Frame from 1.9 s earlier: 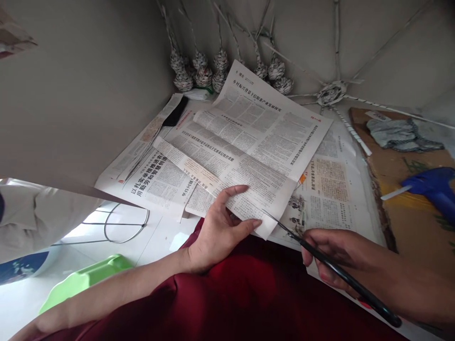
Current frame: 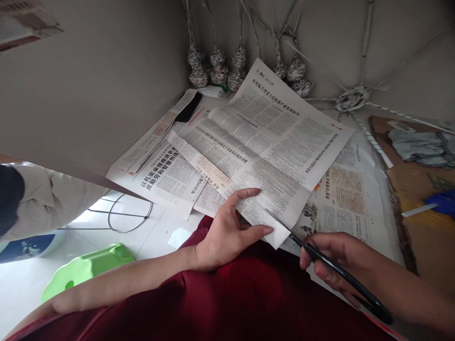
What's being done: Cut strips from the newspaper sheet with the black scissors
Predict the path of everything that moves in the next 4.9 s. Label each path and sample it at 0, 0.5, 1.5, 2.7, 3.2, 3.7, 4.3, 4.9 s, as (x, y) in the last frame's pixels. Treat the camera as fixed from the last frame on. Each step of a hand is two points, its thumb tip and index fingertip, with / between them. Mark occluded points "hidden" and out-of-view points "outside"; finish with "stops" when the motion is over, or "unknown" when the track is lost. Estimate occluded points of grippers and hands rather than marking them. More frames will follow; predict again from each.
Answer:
black scissors: (323, 260) (319, 256) (314, 246) (308, 238) hidden hidden (315, 239) (303, 236)
long newspaper strip: (221, 182) (221, 182) (225, 184) (227, 186) (229, 189) (232, 192) (227, 188) (230, 192)
left hand: (277, 231)/(258, 193) (270, 220)/(259, 194) (260, 213)/(251, 187) (255, 208)/(248, 183) (254, 207)/(247, 183) (253, 206)/(246, 183) (254, 209)/(248, 184) (258, 214)/(251, 185)
right hand: (299, 265)/(309, 271) (302, 261)/(306, 270) (290, 248)/(296, 260) (286, 251)/(297, 253) unknown

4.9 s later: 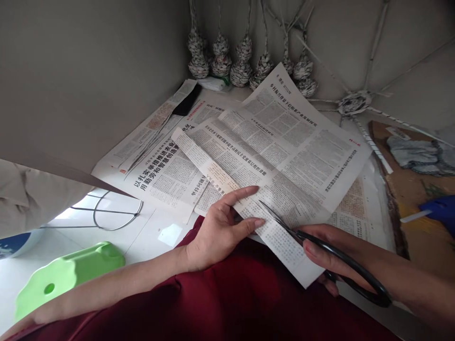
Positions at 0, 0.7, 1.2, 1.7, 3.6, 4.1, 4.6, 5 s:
black scissors: (314, 245) (317, 246) (319, 247) (312, 247) (306, 239) (297, 232) stops
printed newspaper sheet: (281, 159) (282, 160) (285, 161) (284, 161) (291, 163) (295, 164) (299, 167) (299, 165)
long newspaper strip: (236, 196) (239, 198) (244, 200) (244, 203) (261, 219) (263, 221) (264, 225) (264, 225)
left hand: (268, 222)/(257, 189) (273, 224)/(261, 189) (264, 214)/(251, 182) (265, 215)/(252, 182) (260, 210)/(250, 175) (262, 212)/(252, 177) (249, 202)/(240, 171) (252, 204)/(240, 171)

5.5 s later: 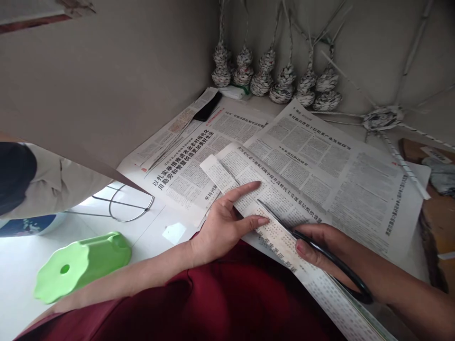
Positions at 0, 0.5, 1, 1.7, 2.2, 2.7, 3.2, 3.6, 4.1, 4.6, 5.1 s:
black scissors: (309, 243) (315, 251) (309, 246) hidden hidden hidden (288, 231) (284, 229) (276, 224) (272, 222) (268, 220)
long newspaper strip: (280, 242) (282, 242) (282, 245) (286, 253) (286, 253) (285, 251) (285, 257) (284, 256) (280, 255) (276, 257) (273, 255)
left hand: (271, 220)/(260, 184) (259, 206)/(247, 176) (257, 211)/(249, 178) (259, 214)/(251, 179) (248, 205)/(242, 177) (243, 203)/(236, 173) (244, 207)/(238, 175) (243, 206)/(238, 174) (237, 201)/(235, 177) (236, 203)/(233, 174) (235, 202)/(230, 174)
right hand: (284, 244)/(289, 257) (290, 254)/(297, 261) (284, 243)/(291, 260) unknown

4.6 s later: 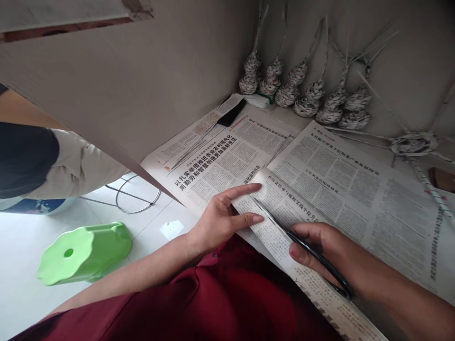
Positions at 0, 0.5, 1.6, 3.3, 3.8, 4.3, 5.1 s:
black scissors: (300, 241) (294, 238) (284, 231) (445, 288) outside outside outside
printed newspaper sheet: (348, 201) (348, 200) (343, 199) (330, 222) (338, 226) (330, 239) (389, 142)
long newspaper strip: (309, 281) (305, 279) (298, 278) (318, 289) (302, 256) (294, 239) (301, 183)
left hand: (264, 217)/(259, 185) (263, 216)/(256, 185) (260, 220)/(250, 208) (258, 206)/(250, 200) (286, 170)/(271, 162) (309, 165)/(291, 158) (312, 83)/(293, 86)

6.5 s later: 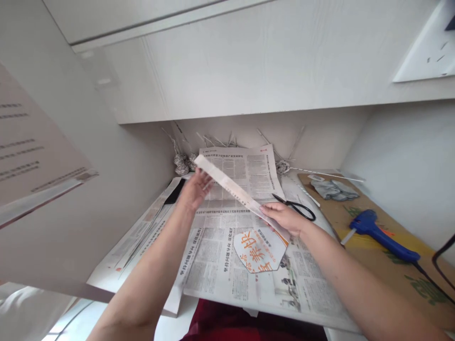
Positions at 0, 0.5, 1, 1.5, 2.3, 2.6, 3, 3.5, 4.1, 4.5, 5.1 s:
black scissors: (293, 207) (293, 207) (293, 207) (293, 207) (290, 209) (286, 204) (255, 208) (251, 222) (252, 216) (253, 211) (252, 215)
long newspaper strip: (240, 195) (240, 203) (239, 198) (230, 190) (235, 184) (229, 180) (218, 182) (209, 179) (217, 179) stops
left hand: (201, 165)/(205, 169) (236, 191)/(237, 188) (245, 199)/(244, 193) (249, 203)/(252, 205) (248, 205)/(250, 205) (242, 196)/(244, 200) (233, 188)/(235, 190) (225, 184)/(228, 184) (238, 191)/(239, 193) (246, 197)/(240, 195) (243, 195)/(239, 192)
right hand: (255, 211)/(252, 210) (251, 210)/(244, 224) (248, 218)/(246, 224) (247, 227)/(249, 232) (292, 212)/(295, 206) (286, 208)/(291, 205) (255, 208)/(257, 220) (253, 221)/(257, 239) (257, 208)/(248, 230) (263, 202)/(249, 224) (249, 208)/(254, 227)

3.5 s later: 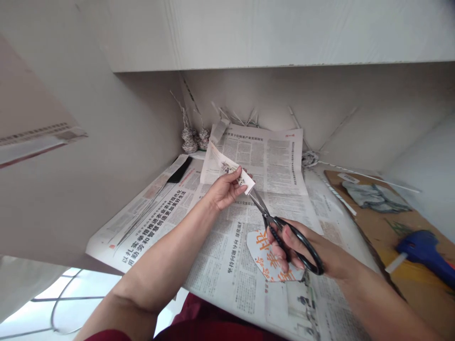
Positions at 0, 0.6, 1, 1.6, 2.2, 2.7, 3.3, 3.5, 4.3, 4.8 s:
black scissors: (279, 230) (280, 222) (284, 216) (281, 221) (282, 220) (286, 220) (284, 221) (287, 221) stops
long newspaper strip: (222, 161) (231, 162) (232, 162) (232, 160) (232, 161) (238, 169) (237, 167) (241, 169) stops
left hand: (240, 170)/(244, 171) (256, 181)/(257, 184) (267, 191)/(259, 187) (263, 188)/(257, 183) (247, 174)/(248, 176) (257, 184)/(257, 186) (250, 178)/(253, 181) (253, 180)/(254, 184) (256, 181)/(257, 187) (262, 184)/(262, 190)
right hand: (279, 227)/(276, 247) (285, 210)/(265, 233) (298, 204)/(268, 226) (275, 208)/(274, 231) (276, 209)/(274, 232) (284, 210)/(269, 231) (276, 209)/(270, 232) (277, 210)/(265, 229) (276, 210)/(266, 228) (281, 206)/(274, 230)

